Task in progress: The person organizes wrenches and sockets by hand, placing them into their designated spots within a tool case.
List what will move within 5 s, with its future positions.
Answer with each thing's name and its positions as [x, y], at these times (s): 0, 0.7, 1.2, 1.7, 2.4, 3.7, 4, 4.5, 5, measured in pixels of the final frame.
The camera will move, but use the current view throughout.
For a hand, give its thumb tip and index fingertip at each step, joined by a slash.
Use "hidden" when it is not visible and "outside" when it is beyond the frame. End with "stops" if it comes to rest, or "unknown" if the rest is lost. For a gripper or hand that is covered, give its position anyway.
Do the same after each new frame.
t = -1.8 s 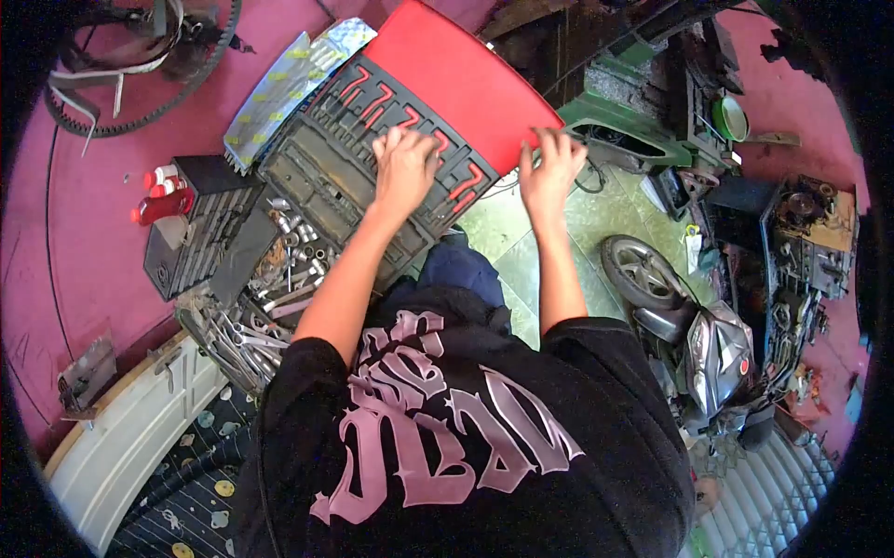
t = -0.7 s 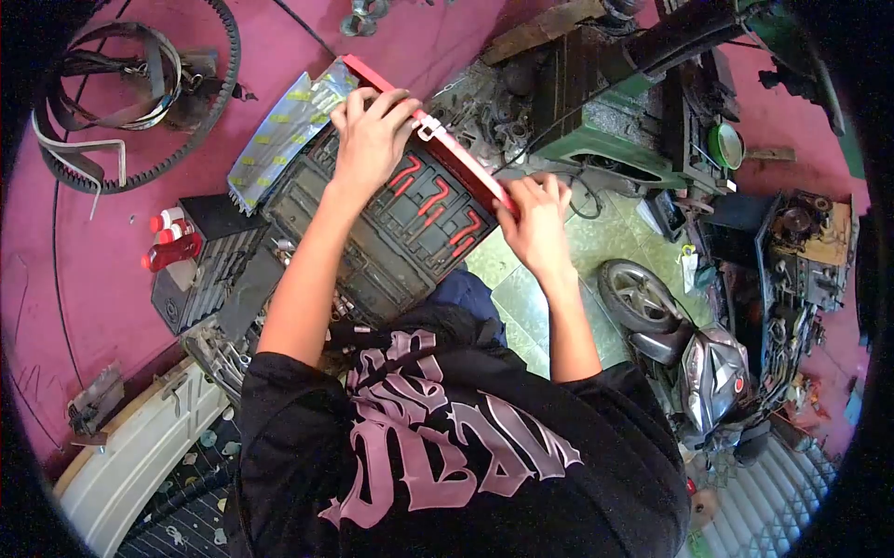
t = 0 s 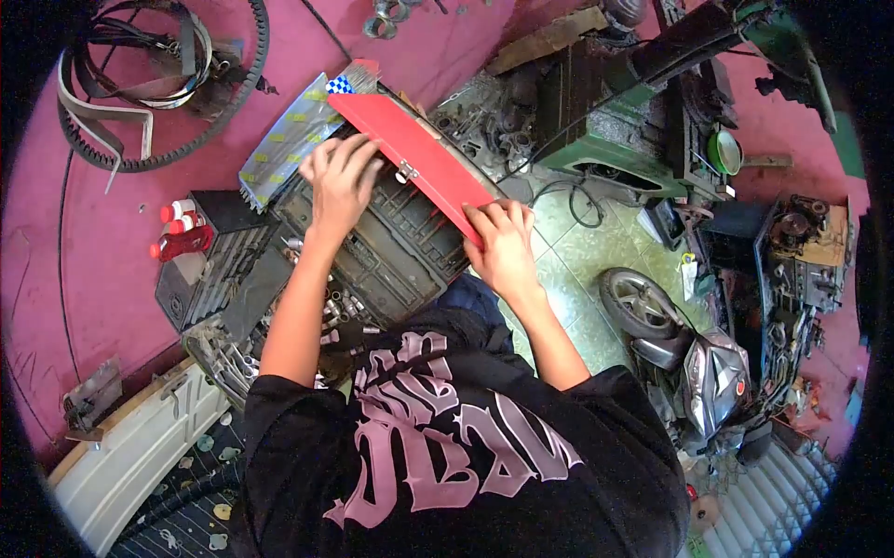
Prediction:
left hand: [376, 164]/[377, 147] [323, 126]/[325, 112] [320, 121]/[317, 112] [307, 126]/[316, 112] [349, 194]/[361, 176] [359, 186]/[369, 170] [361, 186]/[369, 168] [362, 192]/[373, 171] [369, 198]/[373, 176]
right hand: [469, 243]/[467, 206] [457, 226]/[451, 193] [467, 223]/[460, 189] [434, 257]/[422, 223] [420, 266]/[409, 236] [429, 251]/[425, 228] unknown

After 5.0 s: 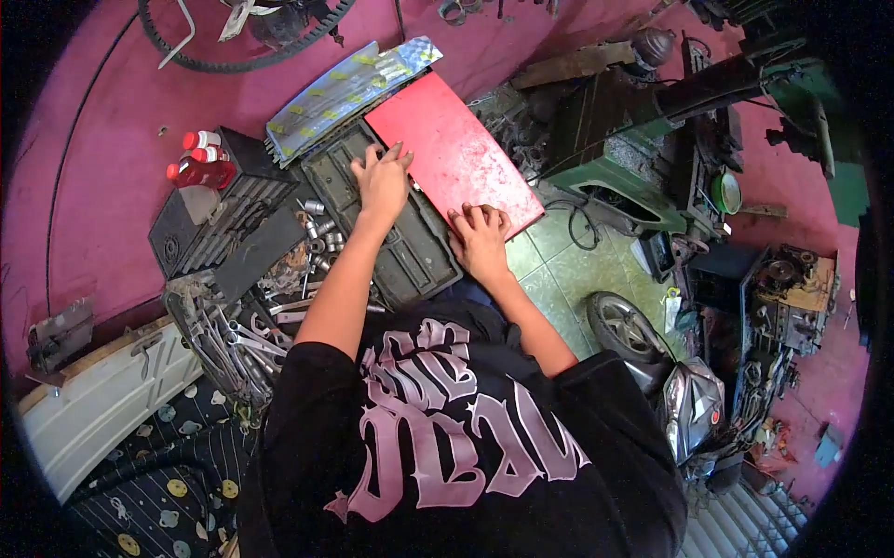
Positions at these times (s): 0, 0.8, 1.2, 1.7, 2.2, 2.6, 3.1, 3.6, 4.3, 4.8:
left hand: [400, 173]/[408, 153] [385, 271]/[384, 259] [345, 289]/[342, 277] [298, 351]/[295, 343] [259, 376]/[256, 370] [257, 389]/[252, 384] [271, 393]/[267, 388] [249, 365]/[241, 360] [238, 332]/[231, 322] [227, 349]/[227, 345]
right hand: [452, 237]/[451, 212] [466, 258]/[463, 227] [457, 264]/[458, 241] [377, 319]/[373, 305] [321, 352]/[316, 343] [300, 347]/[294, 339] [330, 312]/[329, 301] [338, 350]/[324, 332] [336, 342]/[335, 333] [325, 357]/[321, 346]

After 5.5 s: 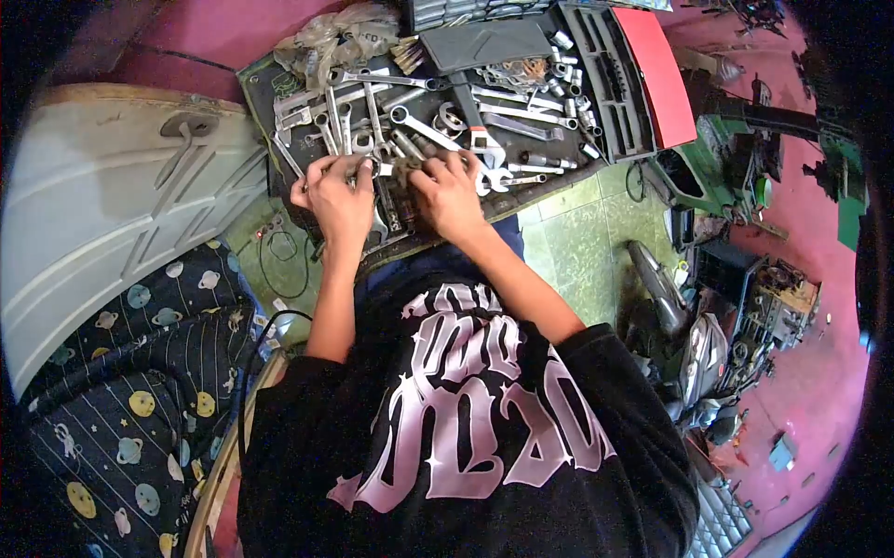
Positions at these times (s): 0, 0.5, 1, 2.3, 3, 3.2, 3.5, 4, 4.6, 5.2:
dirty brown rag: [412, 179] [409, 175] [470, 186] [405, 165] [396, 165] [435, 167] [470, 173] [450, 179] [465, 168] [474, 158]
large silver combination wrench: [423, 176] [422, 173] [420, 174] [420, 166] [416, 167] [416, 169] [424, 169] [448, 167] [463, 153] [453, 102]
left hand: [367, 165]/[359, 162] [371, 161]/[362, 158] [364, 167]/[359, 160] [372, 160]/[357, 151] [365, 161]/[353, 157] [365, 163]/[352, 161] [369, 162]/[355, 159] [404, 157]/[389, 157] [442, 153]/[420, 150] [446, 132]/[438, 109]
right hand: [420, 191]/[414, 178] [415, 187]/[408, 172] [471, 196]/[468, 183] [415, 180]/[393, 159] [404, 184]/[383, 168] [440, 189]/[425, 171] [476, 184]/[464, 166] [445, 184]/[445, 158] [458, 174]/[454, 153] [478, 128]/[474, 110]

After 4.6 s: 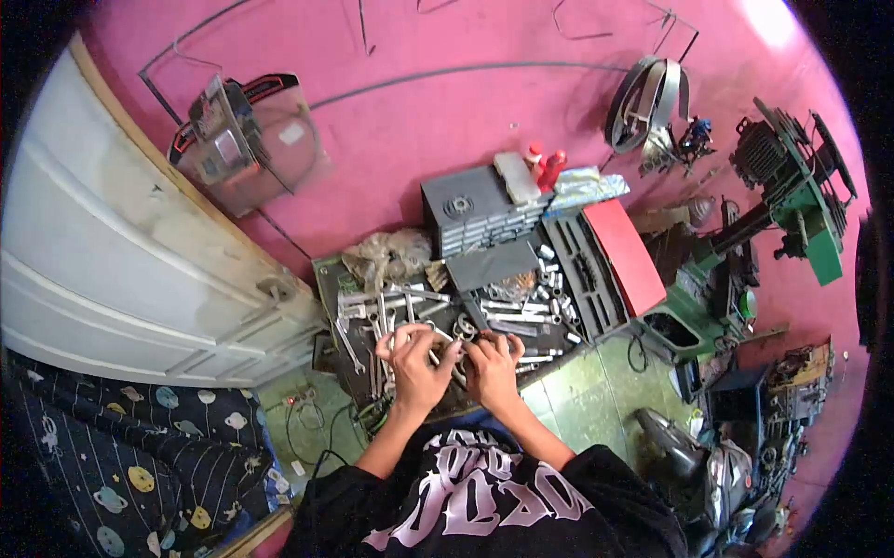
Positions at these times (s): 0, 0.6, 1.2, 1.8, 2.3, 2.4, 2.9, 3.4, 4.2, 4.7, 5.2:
large silver combination wrench: [472, 349] [465, 315] [469, 270] [415, 218] [409, 214] [406, 210] [398, 186] [394, 177] [380, 134] stops
left hand: [456, 345]/[444, 343] [459, 333]/[455, 319] [467, 261]/[459, 255] [405, 146]/[397, 153] [396, 138]/[391, 145] [391, 136]/[386, 143] [381, 126]/[377, 132] [374, 133]/[367, 135] [423, 350]/[419, 345] [427, 374]/[423, 367] [425, 331]/[420, 316]
right hand: [468, 361]/[465, 347] [477, 330]/[475, 320] [475, 256]/[481, 237] [415, 138]/[414, 89] [404, 129]/[400, 91] [399, 125]/[396, 91] [390, 122]/[389, 92] [391, 134]/[393, 108] [511, 336]/[514, 320] [498, 375]/[498, 351] [485, 370]/[478, 359]

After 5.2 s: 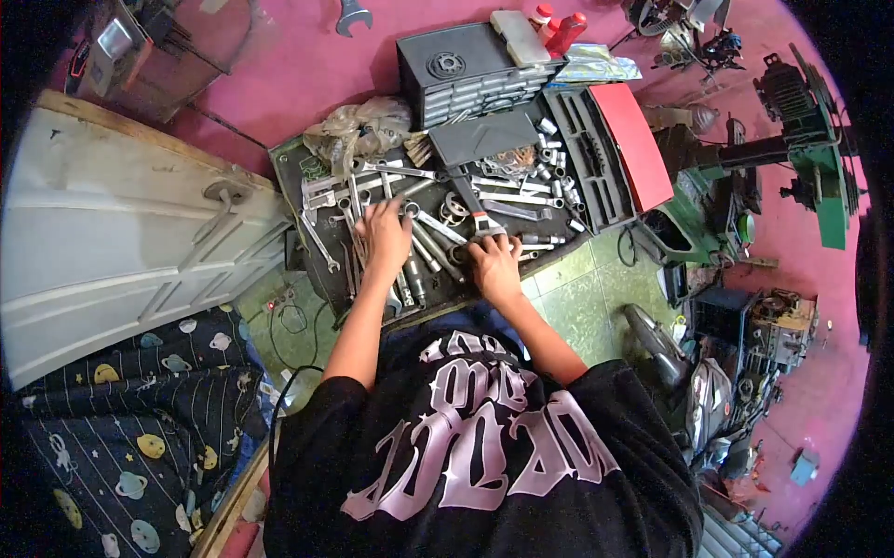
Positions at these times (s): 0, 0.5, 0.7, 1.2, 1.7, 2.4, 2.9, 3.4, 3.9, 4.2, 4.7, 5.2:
dirty brown rag: [472, 252] [441, 241] [417, 237] [465, 258] [420, 243] [413, 242] [471, 257] [416, 244] [472, 256] [418, 246] [471, 259] [462, 255]
silver combination wrench: [447, 232] [445, 238] [435, 246] [432, 247] [437, 249] stops
left hand: [407, 216]/[400, 198] [404, 224]/[402, 220] [395, 226]/[392, 220] [389, 230]/[386, 226] [389, 235]/[383, 229] [391, 232]/[387, 229] [395, 236]/[392, 231] [392, 236]/[388, 230] [394, 236]/[389, 232] [393, 237]/[389, 232] [396, 251]/[394, 233] [402, 252]/[398, 233]
right hand: [479, 260]/[471, 246] [444, 254]/[435, 237] [421, 241]/[409, 230] [469, 266]/[458, 253] [423, 255]/[413, 243] [417, 250]/[407, 239] [478, 267]/[467, 252] [420, 253]/[411, 242] [480, 268]/[471, 254] [425, 254]/[413, 241] [476, 263]/[469, 252] [467, 261]/[460, 250]

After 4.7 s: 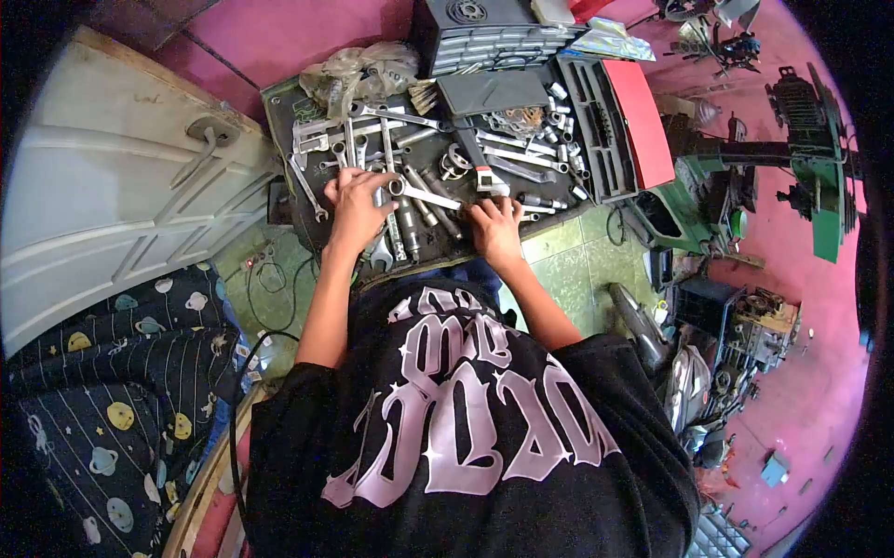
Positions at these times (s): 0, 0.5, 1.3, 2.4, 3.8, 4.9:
dirty brown rag: [471, 215] [463, 210] [432, 209] [471, 215] [445, 229] [493, 200]
silver combination wrench: [440, 201] [443, 200] [437, 203] [435, 206] [441, 200] [433, 146]
left hand: [394, 199]/[393, 180] [401, 200]/[399, 179] [394, 197]/[381, 192] [386, 196]/[373, 196] [398, 189]/[382, 196] [425, 168]/[420, 153]
right hand: [476, 220]/[469, 207] [468, 216]/[461, 203] [436, 222]/[424, 210] [472, 222]/[466, 211] [439, 217]/[437, 200] [446, 158]/[448, 144]

